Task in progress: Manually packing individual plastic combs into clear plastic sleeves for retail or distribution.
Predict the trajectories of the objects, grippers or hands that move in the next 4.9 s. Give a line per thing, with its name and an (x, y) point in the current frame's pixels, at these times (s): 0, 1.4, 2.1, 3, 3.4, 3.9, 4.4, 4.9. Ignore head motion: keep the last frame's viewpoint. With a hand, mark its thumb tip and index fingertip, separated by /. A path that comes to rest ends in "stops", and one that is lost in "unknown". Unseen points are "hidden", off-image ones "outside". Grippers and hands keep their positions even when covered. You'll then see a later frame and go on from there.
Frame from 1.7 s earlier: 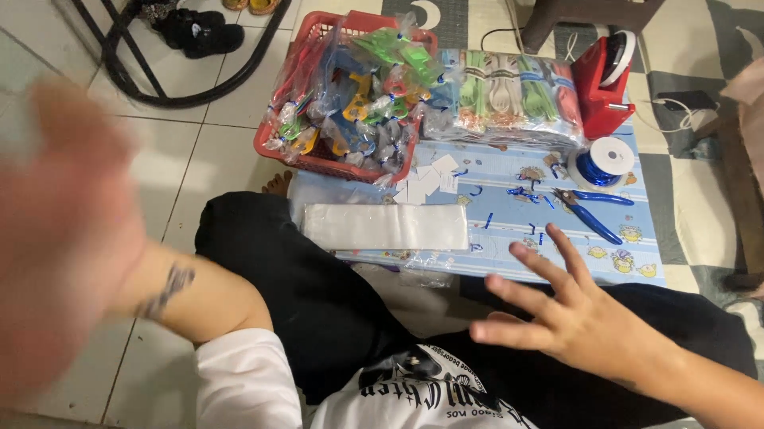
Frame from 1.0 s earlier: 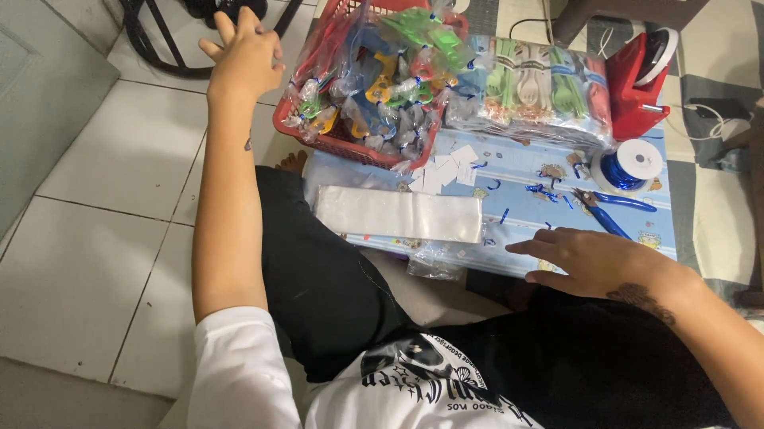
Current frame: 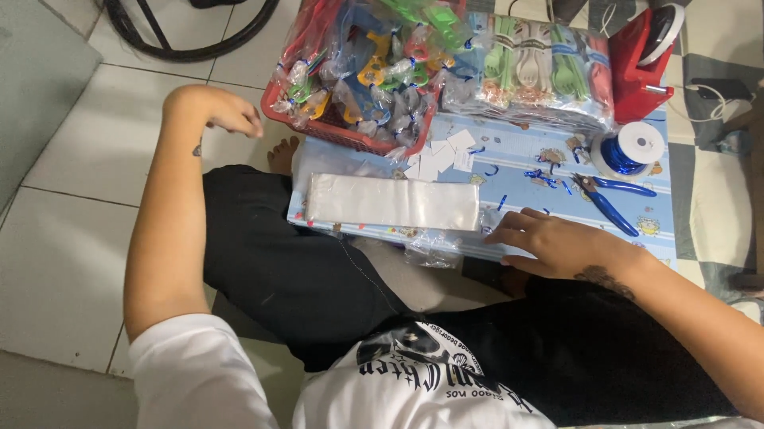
clear plastic sleeve: hidden (436, 211) (448, 257) (446, 254) (464, 234) (479, 250) (457, 251) (458, 262)
left hand: (252, 131)/(254, 131) (467, 187)/(490, 182) (500, 217)/(490, 211) (484, 208)/(474, 212) (487, 219)/(471, 214) (482, 239)/(462, 220) (486, 221)/(456, 209) (490, 214)/(515, 199)
right hand: (506, 260)/(488, 241) (510, 229)/(483, 197) (510, 235)/(497, 233) (511, 247)/(511, 250) (513, 219)/(510, 214) (510, 238)/(521, 206) (518, 238)/(516, 203) (522, 239)/(506, 224)

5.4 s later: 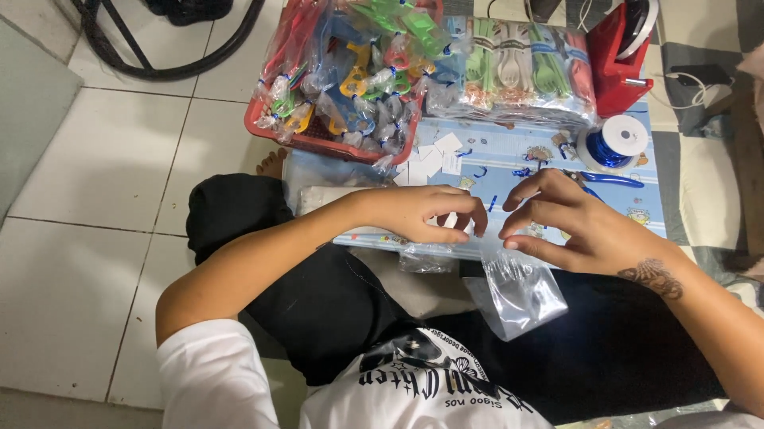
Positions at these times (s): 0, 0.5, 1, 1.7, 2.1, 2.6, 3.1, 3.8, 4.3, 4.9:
clear plastic sleeve: (516, 284) (492, 280) (489, 274) (491, 278) (488, 279) (493, 278) (495, 275) (498, 281) (494, 273) (451, 265)
clear bag of red combs with white sticker: (292, 42) (292, 42) (292, 42) (298, 42) (298, 44) (301, 45) (311, 52) (308, 78) stops
left hand: (465, 237)/(478, 237) (244, 29)/(242, 37) (286, 84)/(280, 72) (282, 96)/(278, 63) (274, 83)/(270, 79) (275, 90)/(267, 85) (288, 108)/(292, 78) (252, 86)/(265, 77) unknown
right hand: (518, 250)/(502, 238) (514, 278)/(496, 264) (513, 277)/(497, 267) (513, 279)/(497, 267) (514, 278)/(500, 266) (516, 280)/(499, 268) (517, 280)/(506, 269) (517, 279)/(504, 269) (535, 264)/(517, 257) (480, 242)/(471, 239)

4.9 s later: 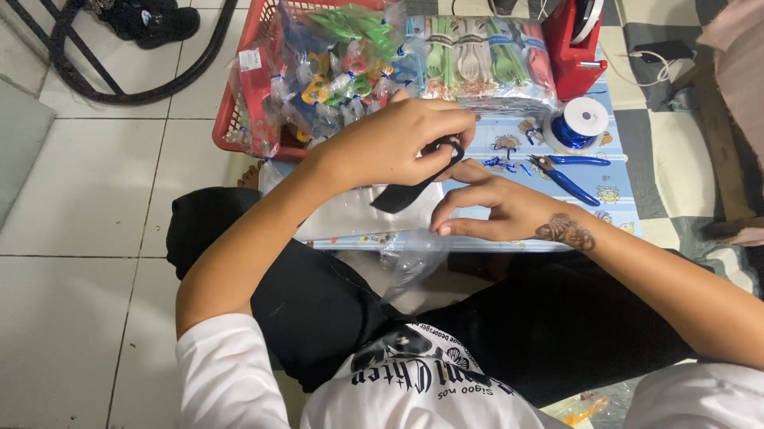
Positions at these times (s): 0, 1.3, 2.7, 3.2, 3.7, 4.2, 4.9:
clear plastic sleeve: (415, 256) (414, 221) (423, 218) (416, 213) (387, 164) (390, 162) (393, 179)
black plastic comb: (418, 175) (590, 108) (476, 179) (416, 217) (386, 169) (388, 170) (388, 189)
left hand: (449, 148)/(460, 149) (445, 190)/(445, 208) (448, 193)/(459, 195) (439, 175)/(449, 183) (394, 117)/(407, 120) (399, 121)/(406, 127) (422, 150)/(419, 149)
right hand: (441, 231)/(431, 229) (633, 111)/(670, 37) (502, 194)/(472, 170) (524, 166)/(508, 122) (432, 164)/(418, 141) (420, 144)/(418, 140) (471, 115)/(447, 95)

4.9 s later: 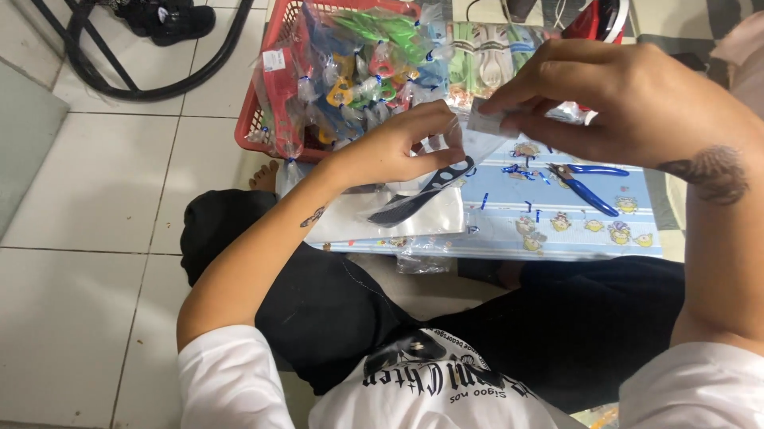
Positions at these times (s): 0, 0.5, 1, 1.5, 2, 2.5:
small white paper label: (491, 118) (502, 116) (504, 120) (522, 103) (472, 136) (456, 136)
left hand: (458, 157)/(456, 156) (455, 154)/(453, 152) (457, 156)/(457, 154) (457, 163)/(458, 154) (456, 161)/(463, 140) (455, 156)/(454, 139)
right hand: (520, 124)/(497, 103) (530, 120)/(503, 91) (526, 120)/(494, 97) (542, 108)/(511, 82) (493, 146)/(462, 122) (479, 141)/(467, 119)

